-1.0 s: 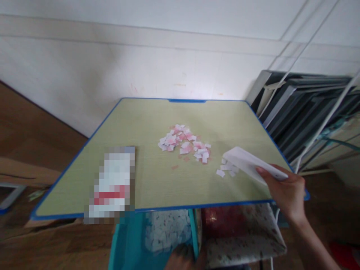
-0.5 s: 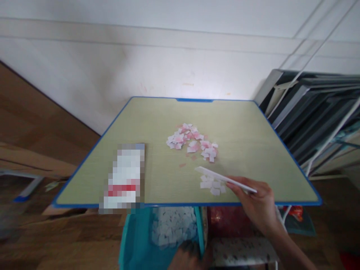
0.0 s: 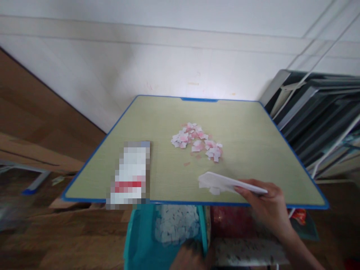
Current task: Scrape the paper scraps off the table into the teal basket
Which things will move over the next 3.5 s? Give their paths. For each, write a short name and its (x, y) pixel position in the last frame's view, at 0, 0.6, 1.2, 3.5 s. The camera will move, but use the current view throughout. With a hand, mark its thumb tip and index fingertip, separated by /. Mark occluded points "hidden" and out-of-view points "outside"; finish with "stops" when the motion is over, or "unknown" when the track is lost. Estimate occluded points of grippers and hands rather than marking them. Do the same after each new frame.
white plastic scraper: (231, 184) (200, 175) (181, 187) (257, 177)
bunch of white paper scraps: (210, 186) (171, 190) (167, 197) hidden
left hand: (208, 260)/(216, 243) (211, 259)/(214, 250) (212, 260)/(214, 254) (208, 262)/(212, 253)
right hand: (235, 188)/(230, 189) (204, 178)/(200, 182) (182, 187)/(180, 191) (262, 181)/(258, 181)

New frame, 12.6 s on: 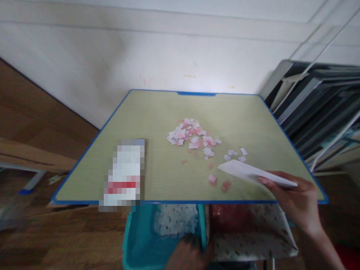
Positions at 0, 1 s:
white plastic scraper: (255, 174) (249, 181)
right hand: (260, 181)/(257, 180) (253, 186)/(249, 185)

